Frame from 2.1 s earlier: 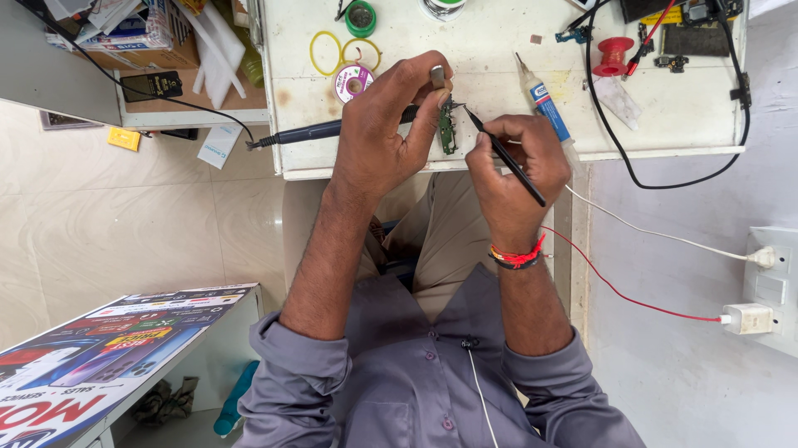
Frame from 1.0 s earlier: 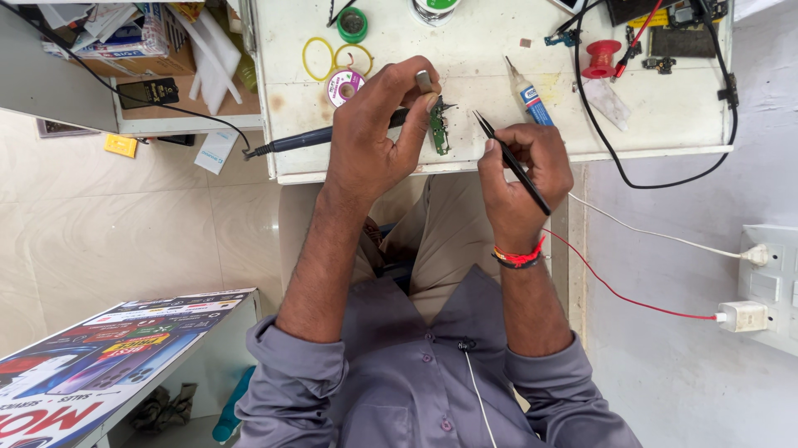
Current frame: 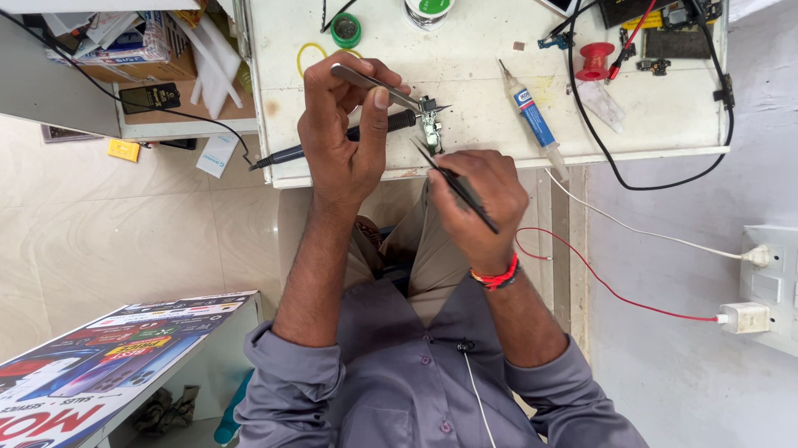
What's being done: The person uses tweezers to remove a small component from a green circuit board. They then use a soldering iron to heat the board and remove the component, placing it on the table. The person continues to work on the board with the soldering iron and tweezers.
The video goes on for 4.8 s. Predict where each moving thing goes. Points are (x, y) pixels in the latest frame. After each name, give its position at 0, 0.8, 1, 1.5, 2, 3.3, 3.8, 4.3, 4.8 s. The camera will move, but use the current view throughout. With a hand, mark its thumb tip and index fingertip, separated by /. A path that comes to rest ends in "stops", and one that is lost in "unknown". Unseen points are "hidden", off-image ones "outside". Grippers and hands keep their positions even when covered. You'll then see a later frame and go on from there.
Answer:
green circuit board: (430, 126) (472, 105) (471, 108) (474, 110) (471, 107) (469, 118) stops
silver tweezers: (377, 88) (377, 84) (376, 84) (371, 73) (380, 83) (368, 94) stops
black tweezers: (456, 185) (499, 173) (524, 170) (520, 172) (512, 175) hidden (402, 103) stops
soldering iron: (352, 134) (352, 134) (352, 134) (352, 134) (352, 134) (285, 155) outside hidden hidden
left hand: (381, 89)/(366, 69) (382, 85)/(366, 66) (380, 83)/(364, 64) (372, 77)/(356, 66) (378, 100)/(379, 89) (252, 166)/(261, 159) outside unknown
right hand: (440, 168)/(448, 160) (480, 156)/(490, 147) (498, 143)/(512, 135) (502, 149)/(514, 146) (495, 152)/(509, 146) (525, 92)/(542, 83) (446, 163)/(415, 99) (419, 277)/(410, 261) (420, 275)/(413, 266)

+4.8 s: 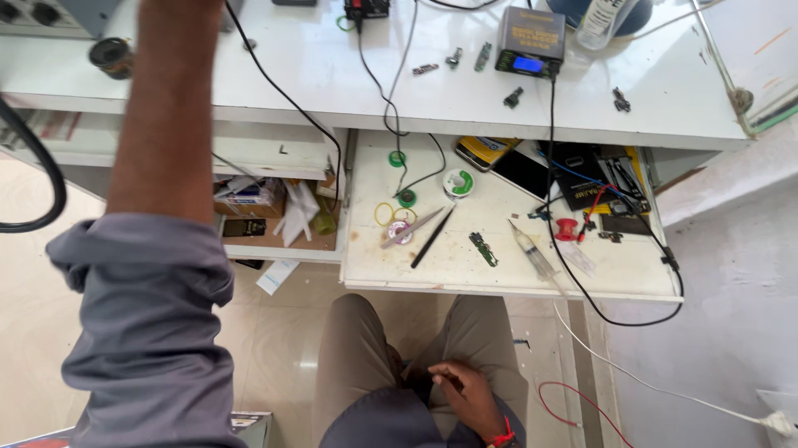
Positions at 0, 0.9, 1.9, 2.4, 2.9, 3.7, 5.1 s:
green circuit board: (484, 249) (484, 249) (464, 243) stops
soldering iron: hidden (517, 325) (550, 294) (569, 264) (563, 259) (556, 259) (554, 259)
left hand: (103, 47)/(97, 58) (462, 408)/(442, 362) (460, 270)/(451, 246) (455, 265)/(447, 247) stops
right hand: (437, 376)/(431, 366) (479, 325)/(499, 321) (541, 309)/(556, 278) (550, 264)/(557, 254) (544, 261)/(545, 259) (535, 261)/(537, 260) (535, 260)/(540, 259)

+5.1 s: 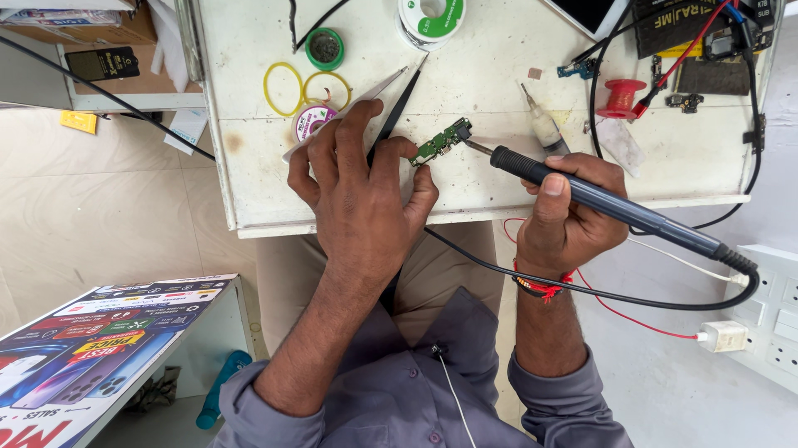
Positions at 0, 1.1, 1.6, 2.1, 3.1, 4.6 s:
green circuit board: (441, 142) (442, 143) (441, 144) (443, 144) (438, 161) (438, 161)
soldering iron: (601, 200) (602, 203) (601, 204) (601, 201) (540, 196) (532, 208)
left hand: (420, 169)/(403, 153) (418, 170)/(401, 154) (418, 170)/(401, 156) (420, 171)/(404, 155) (328, 296)/(302, 271) (329, 296)/(319, 260)
right hand: (555, 178)/(557, 167) (556, 179)/(559, 167) (556, 181)/(561, 169) (558, 180)/(562, 168) (512, 161)/(529, 138) (509, 179)/(527, 154)

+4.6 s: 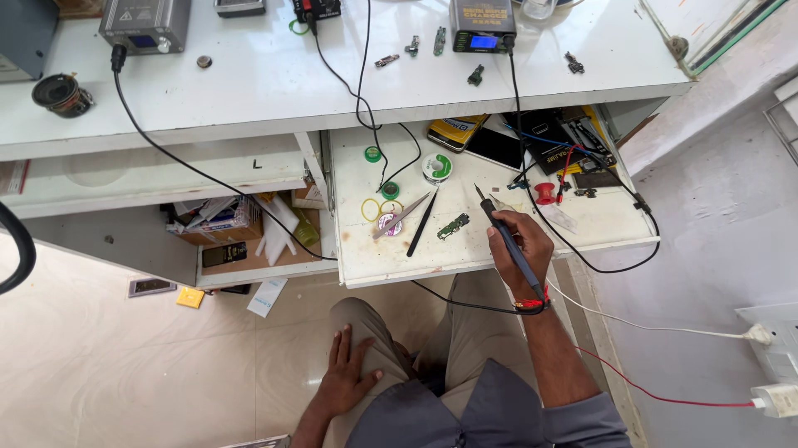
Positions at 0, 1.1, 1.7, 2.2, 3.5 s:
soldering iron: (510, 244) (506, 241) (506, 240) (516, 252) (524, 255)
left hand: (379, 372)/(370, 340) outside (413, 424)/(394, 395) (364, 326)/(359, 310) (372, 322)/(355, 305)
right hand: (492, 229)/(499, 213) (488, 228)/(493, 214) (488, 228)/(493, 215) (494, 228)/(501, 226) (495, 228)/(499, 233)

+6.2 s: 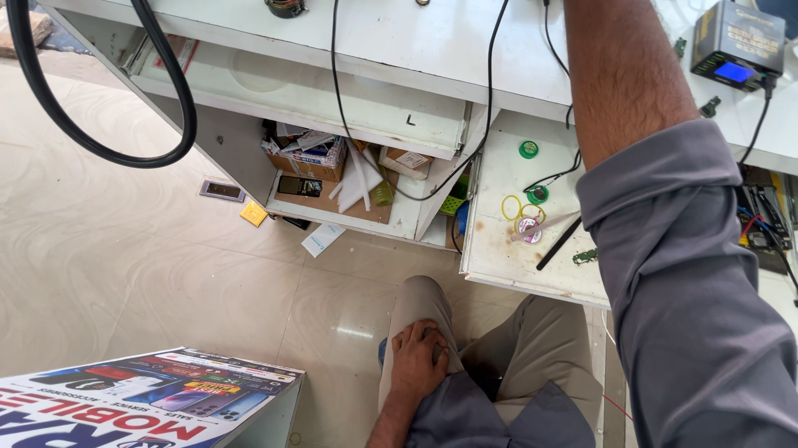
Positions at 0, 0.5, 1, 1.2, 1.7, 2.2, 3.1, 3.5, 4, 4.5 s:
left hand: (444, 355)/(443, 347) (442, 351)/(439, 344) (441, 347)/(438, 336) (444, 349)/(440, 339) (469, 337)/(468, 331) (588, 270)/(582, 246) (565, 269)/(580, 250) (561, 269)/(578, 249) (565, 274)/(583, 257) (568, 316)/(626, 283)

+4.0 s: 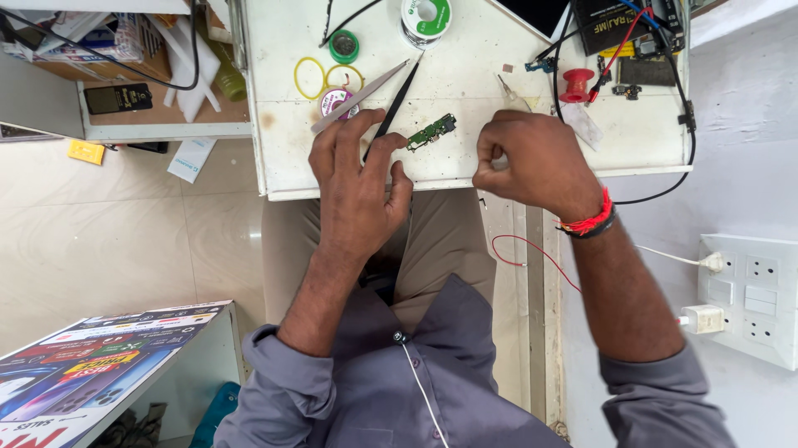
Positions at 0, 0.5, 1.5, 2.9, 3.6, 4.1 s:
left hand: (392, 172)/(400, 146) (316, 256)/(404, 181) (299, 332)/(405, 245) (325, 288)/(373, 239) (314, 261)/(338, 266) (316, 251)/(329, 256)
right hand: (483, 164)/(491, 157) (417, 290)/(429, 284) (442, 363)/(445, 357) (420, 266)/(427, 260) (479, 155)/(479, 146) (481, 160)/(488, 146)

